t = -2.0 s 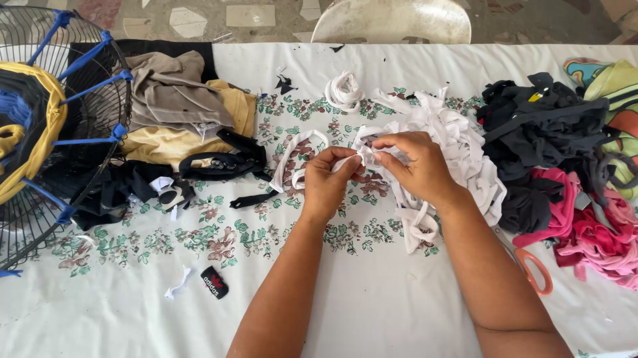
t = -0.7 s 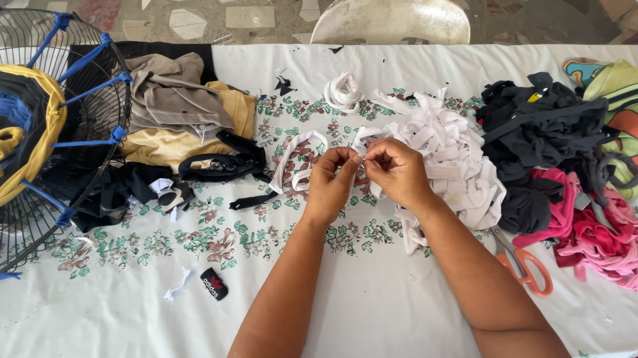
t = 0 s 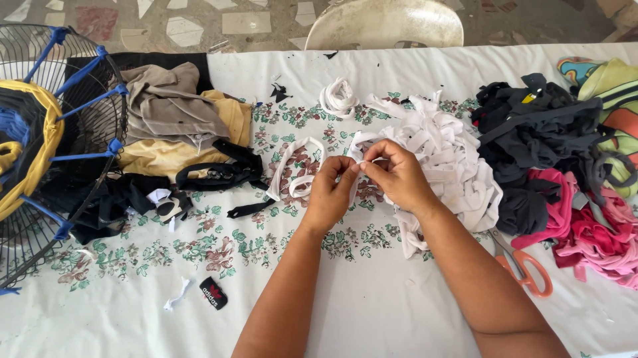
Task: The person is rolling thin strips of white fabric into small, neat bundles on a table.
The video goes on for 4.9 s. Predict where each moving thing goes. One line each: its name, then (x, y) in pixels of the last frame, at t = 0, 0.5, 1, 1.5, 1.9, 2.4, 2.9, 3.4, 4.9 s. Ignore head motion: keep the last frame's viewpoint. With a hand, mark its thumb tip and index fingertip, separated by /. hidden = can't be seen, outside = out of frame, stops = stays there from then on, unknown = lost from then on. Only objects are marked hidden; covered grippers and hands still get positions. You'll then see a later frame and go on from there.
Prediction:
left hand: (358, 167)/(356, 168) (351, 164)/(353, 166) (355, 166)/(354, 166) (358, 172)/(359, 166) (367, 172)/(367, 171) (364, 167)/(363, 165) (354, 163)/(351, 161) (353, 168)/(348, 159) (368, 178)/(369, 175)
right hand: (363, 165)/(367, 163) (361, 171)/(363, 166) (363, 169)/(363, 165) (365, 168)/(364, 162) (369, 162)/(375, 160) (376, 152)/(372, 155) (368, 159)/(368, 160) (383, 157)/(372, 159) (384, 170)/(381, 172)

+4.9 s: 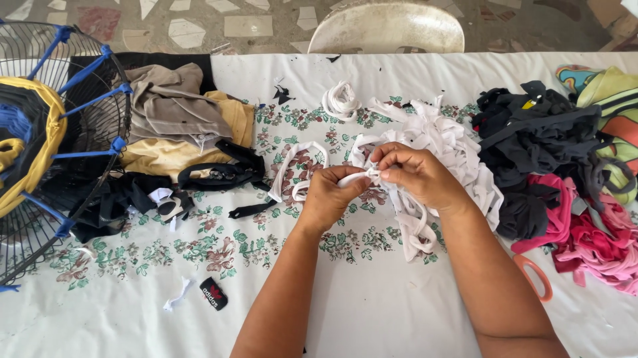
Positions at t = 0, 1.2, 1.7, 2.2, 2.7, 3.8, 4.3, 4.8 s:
white fabric strip: (356, 178) (359, 179) (356, 169) (334, 189) (342, 204) (337, 171) (380, 182) (348, 211)
left hand: (368, 181)/(369, 178) (367, 179)/(359, 189) (357, 177)/(344, 150) (383, 178)/(384, 187) (387, 183)/(388, 199) (321, 154)/(330, 173) (396, 192)/(375, 193) (404, 193)/(397, 206)
right hand: (385, 174)/(381, 175) (404, 138)/(418, 136) (401, 142)/(408, 134) (384, 131)/(376, 116) (388, 112)/(383, 120) (373, 135)/(389, 148) (431, 99)/(435, 124) (425, 99)/(425, 117)

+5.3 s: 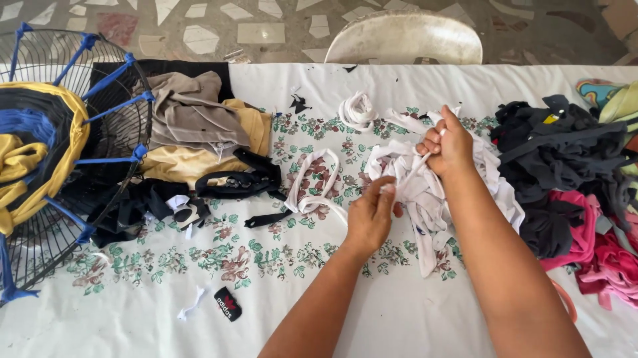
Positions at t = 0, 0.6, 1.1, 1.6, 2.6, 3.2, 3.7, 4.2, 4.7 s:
white fabric strip: (389, 189) (344, 213) (373, 210) (375, 196) (406, 196) (406, 198) (409, 199) (385, 197) (359, 169)
left hand: (392, 188)/(394, 181) (390, 195)/(380, 168) (374, 179)/(378, 192) (370, 179)/(371, 194) (408, 205)/(396, 221) (409, 208)/(397, 226) (416, 215)/(403, 232) (384, 192)/(380, 187) (348, 169)/(345, 167)
right hand: (445, 106)/(446, 132) (387, 170)/(389, 182) (398, 161)/(409, 178) (434, 137)/(428, 134) (451, 110)/(449, 121) (431, 104)/(430, 109) (431, 108)/(428, 114) (394, 158)/(385, 148) (442, 141)/(427, 143)

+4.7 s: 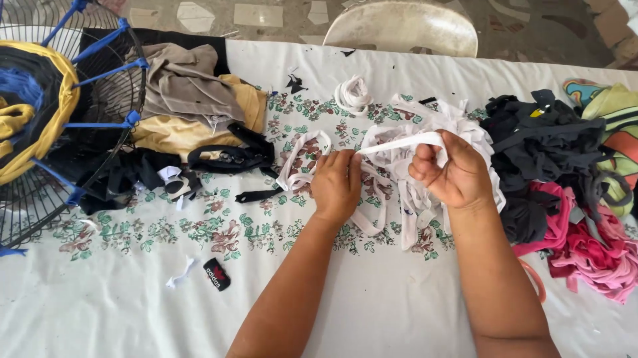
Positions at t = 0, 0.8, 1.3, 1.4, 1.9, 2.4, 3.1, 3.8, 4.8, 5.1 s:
white fabric strip: (369, 157) (362, 149) (404, 176) (385, 172) (415, 166) (418, 155) (417, 147) (402, 152) (393, 188) (399, 187)
left hand: (357, 157)/(354, 156) (353, 150)/(349, 149) (394, 185)/(397, 174) (379, 172)/(385, 165) (391, 190)/(391, 181) (393, 195)/(388, 186) (396, 188)/(392, 189) (387, 187)/(382, 183) (387, 184)/(392, 170) (385, 181)/(388, 169)
right hand: (452, 134)/(438, 135) (416, 144)/(397, 140) (458, 131)/(450, 121) (401, 168)/(389, 171) (458, 137)/(442, 111) (439, 143)/(407, 151) (464, 144)/(404, 129) (436, 152)/(394, 140) (401, 150)/(393, 184) (400, 153)/(387, 179)

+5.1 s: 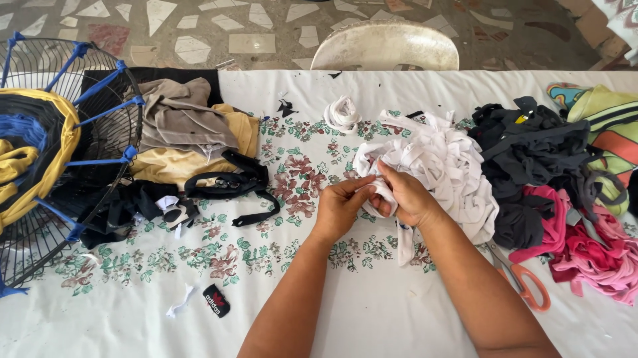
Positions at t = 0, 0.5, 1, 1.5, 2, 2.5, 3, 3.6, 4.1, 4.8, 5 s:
white fabric strip: (384, 194) (342, 175) (329, 136) (315, 121) stops
white fabric strip: hidden hidden hidden (370, 158) (372, 155) (366, 163) (375, 181) (355, 186) (374, 167) (367, 178) (367, 178)
left hand: (371, 189)/(373, 178) (333, 162)/(326, 153) (316, 129)/(309, 128) (345, 140)/(321, 125) (359, 158)/(355, 157) (336, 150)/(345, 153) (362, 175)/(362, 186) (322, 180)/(327, 180) (381, 193)/(386, 176) (360, 170)/(361, 167) (362, 171)/(366, 164)
right hand: (383, 161)/(374, 188) (382, 167)/(385, 157) (374, 174)/(377, 164) (376, 178)/(377, 171) (382, 166)/(385, 160) (381, 181)/(388, 158) (408, 171)/(409, 153) (420, 172)/(431, 139) (401, 154)/(379, 155) (374, 169)/(377, 157) (376, 167)/(372, 160)

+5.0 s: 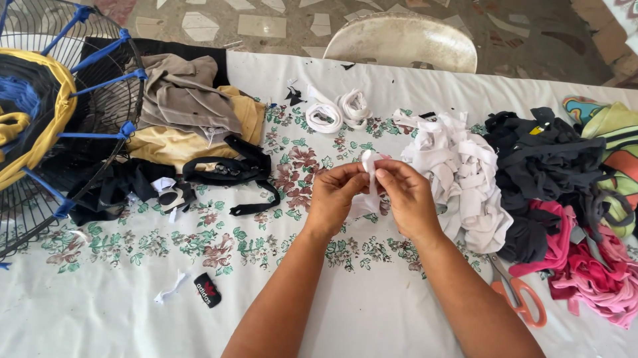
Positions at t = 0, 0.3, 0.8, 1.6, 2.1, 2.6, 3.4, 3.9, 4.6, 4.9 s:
white fabric strip: (370, 184) (372, 187) (370, 188) (376, 190) (371, 193) (372, 190) (376, 194) (386, 191) (378, 162) (400, 173)
left hand: (366, 175)/(371, 169) (369, 176)/(372, 172) (370, 173)/(369, 168) (369, 181)/(375, 174) (363, 174)/(369, 179) (370, 183)/(369, 166) (375, 184)/(378, 183) (323, 159)/(324, 167) (314, 165)/(305, 158) (309, 161)/(301, 156)
right hand: (381, 173)/(378, 165) (379, 175)/(373, 174) (375, 178)/(372, 171) (378, 181)/(379, 178) (373, 187)/(373, 184) (381, 182)/(377, 185) (383, 181)/(381, 179) (396, 174)/(401, 194) (446, 158)/(435, 137) (476, 161)/(473, 151)

